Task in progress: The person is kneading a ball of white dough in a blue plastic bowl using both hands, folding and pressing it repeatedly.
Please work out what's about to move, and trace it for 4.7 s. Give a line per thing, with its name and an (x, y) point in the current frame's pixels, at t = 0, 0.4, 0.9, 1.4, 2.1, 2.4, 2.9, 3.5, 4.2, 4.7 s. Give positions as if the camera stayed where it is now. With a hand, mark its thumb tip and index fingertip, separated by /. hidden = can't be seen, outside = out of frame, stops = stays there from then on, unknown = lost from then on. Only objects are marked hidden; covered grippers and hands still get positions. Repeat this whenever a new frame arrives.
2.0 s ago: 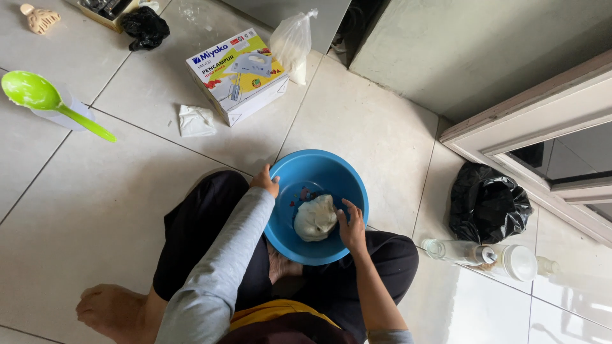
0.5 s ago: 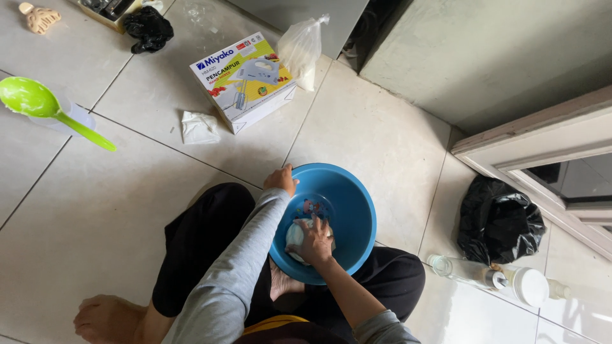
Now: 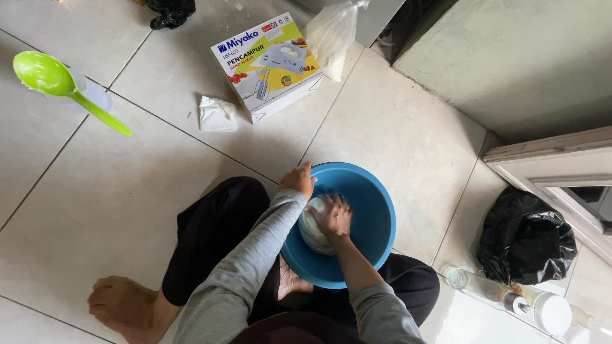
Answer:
white dough ball: (319, 226) (325, 227) (335, 247) (329, 255) (332, 231) (312, 227) (327, 250) (335, 259) (332, 229) (338, 215)
blue plastic bowl: (335, 225) (338, 226) (343, 223) (338, 229) (343, 226) (342, 227) (344, 219) (340, 223) (347, 216) (349, 210)
left hand: (314, 177)/(308, 170) (306, 185)/(297, 175) (307, 184)/(297, 173) (317, 182)/(311, 170) (313, 180)/(313, 166) (312, 182)/(311, 169) (308, 183)/(299, 170) (314, 183)/(302, 168) (317, 174)/(305, 164) (313, 175)/(304, 163)
right hand: (307, 209)/(321, 199) (308, 208)/(326, 198) (321, 249)/(324, 229) (354, 258)/(368, 245) (357, 208)/(352, 213) (308, 198)/(315, 188) (314, 255)/(324, 258) (318, 252)/(337, 253) (310, 224)/(318, 213) (320, 198)/(324, 193)

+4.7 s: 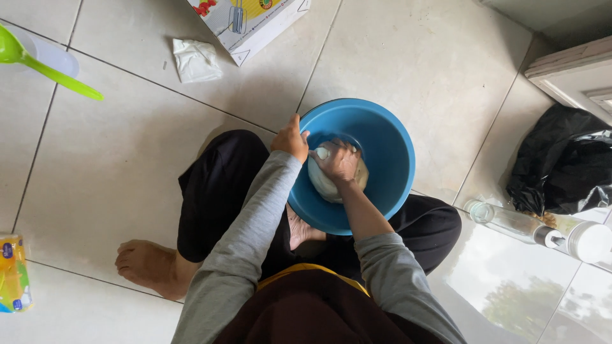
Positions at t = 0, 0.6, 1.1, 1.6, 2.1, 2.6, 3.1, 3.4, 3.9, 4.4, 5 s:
white dough ball: (337, 173) (365, 213) (336, 187) (328, 178) (335, 163) (335, 185) (331, 194) (332, 187) (326, 202) (340, 215) (359, 212)
blue plastic bowl: (348, 166) (348, 172) (349, 174) (346, 173) (350, 163) (347, 178) stops
left hand: (306, 132)/(296, 119) (301, 141)/(291, 125) (303, 144)/(293, 131) (317, 125)/(310, 112) (300, 143)/(288, 135) (304, 153)/(289, 141) (300, 149)/(290, 138) (302, 151)/(292, 138) stops
right hand: (317, 156)/(321, 150) (383, 200)/(388, 202) (343, 184)/(346, 179) (324, 188)/(327, 188) (330, 174)/(329, 165) (329, 205)/(325, 195) (357, 206)/(353, 196) (350, 164)/(364, 161) (324, 208)/(338, 191) (357, 216)/(362, 206) (395, 227)/(393, 203)

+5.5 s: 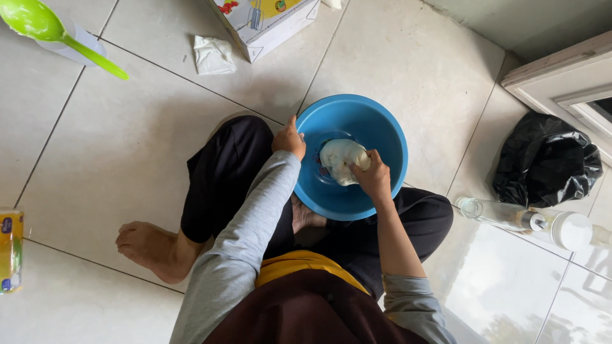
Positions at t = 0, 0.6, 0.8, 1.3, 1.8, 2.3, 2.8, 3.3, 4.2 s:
white dough ball: (343, 161) (336, 151) (338, 145) (341, 145) (339, 153) (339, 155) (333, 156) (334, 175) (336, 163)
left hand: (300, 134)/(293, 119) (301, 132)/(292, 119) (302, 131)/(293, 119) (303, 133)/(292, 122) (301, 133)/(291, 121) (301, 134)/(291, 122) (300, 133)/(292, 122) (301, 135)/(294, 125) (307, 120)/(301, 111)
right hand: (350, 165)/(363, 158) (325, 160)/(331, 147) (324, 154)/(332, 140) (325, 147)/(337, 134) (327, 174)/(339, 152) (351, 180)/(348, 172) (335, 124)/(341, 135) (331, 187)/(337, 189) (331, 151)/(338, 149)

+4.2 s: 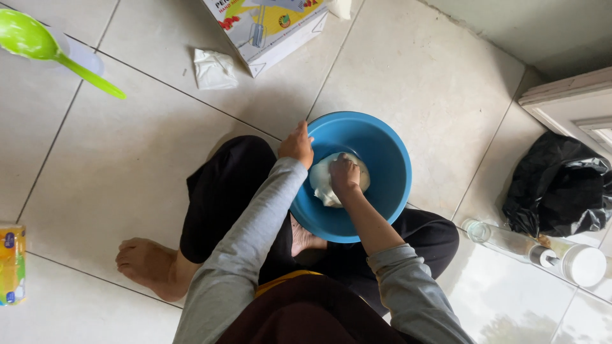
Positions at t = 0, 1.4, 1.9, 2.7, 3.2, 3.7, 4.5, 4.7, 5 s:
white dough ball: (338, 179) (345, 177) (337, 198) (331, 178) (328, 179) (339, 178) (346, 199) stops
blue plastic bowl: (349, 177) (357, 172) (355, 173) (351, 171) (350, 169) (349, 168) (351, 179) (351, 186) (352, 194)
left hand: (309, 138)/(303, 128) (310, 151)/(305, 142) (307, 148)/(303, 139) (305, 151)/(299, 137) (303, 149)/(297, 134) (302, 149)/(297, 133) (305, 157)/(295, 140) (306, 163)/(295, 146) (303, 180)/(290, 166)
right hand: (334, 166)/(341, 164) (357, 142)/(356, 155) (340, 219)/(339, 206) (329, 182)/(337, 172) (333, 198)/(332, 184) (336, 141)/(341, 140) (353, 218)/(358, 216) (349, 213)/(352, 208) (345, 192)/(344, 192)

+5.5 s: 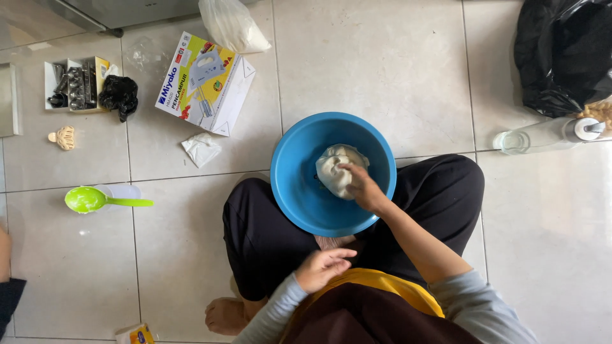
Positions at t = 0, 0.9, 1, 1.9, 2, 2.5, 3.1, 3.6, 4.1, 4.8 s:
white dough ball: (340, 170) (344, 154) (344, 154) (349, 181) (342, 178) (334, 164) (339, 165) (340, 176) (343, 171) (331, 176)
blue plastic bowl: (334, 174) (351, 168) (351, 168) (344, 167) (345, 166) (352, 175) (346, 166) (342, 162) (350, 162) (349, 162)
left hand: (344, 253)/(347, 245) (299, 150)/(291, 144) (299, 154)/(289, 149) (297, 142)/(284, 132) (298, 139)/(284, 131) (301, 145)/(287, 138) (294, 162)/(277, 161) (290, 161)/(279, 159) (298, 139)/(287, 132) (295, 159)/(281, 154)
right hand: (357, 188)/(343, 171) (352, 129)/(354, 140) (335, 131)/(351, 135) (346, 206)/(340, 172) (333, 200)/(328, 171) (318, 149)/(320, 147) (308, 175)/(315, 160) (342, 196)/(330, 191) (372, 156)/(374, 164) (301, 181)/(309, 179)

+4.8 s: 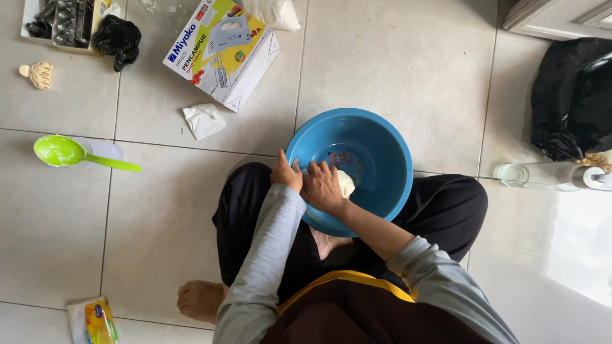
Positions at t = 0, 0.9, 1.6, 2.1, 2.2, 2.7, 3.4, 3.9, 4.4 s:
white dough ball: (333, 185) (332, 181) (323, 161) (331, 170) (332, 177) (326, 177) (337, 182) (340, 176) (325, 164)
blue plastic bowl: (348, 172) (347, 167) (339, 165) (346, 165) (346, 168) (346, 165) (343, 162) (339, 162) (343, 157)
left hand: (297, 161)/(283, 152) (298, 143)/(285, 135) (293, 145)/(284, 136) (294, 145)/(281, 135) (294, 148)/(281, 138) (292, 151)/(280, 142) (290, 153)/(280, 146) (296, 133)/(287, 123) (295, 137)/(287, 125)
right hand: (302, 186)/(310, 185) (313, 189)/(312, 174) (291, 144)/(303, 140) (297, 156)/(310, 150) (296, 164)/(307, 154) (329, 134)/(308, 145) (334, 199)/(323, 188) (362, 163)/(367, 167) (318, 150)/(325, 137)

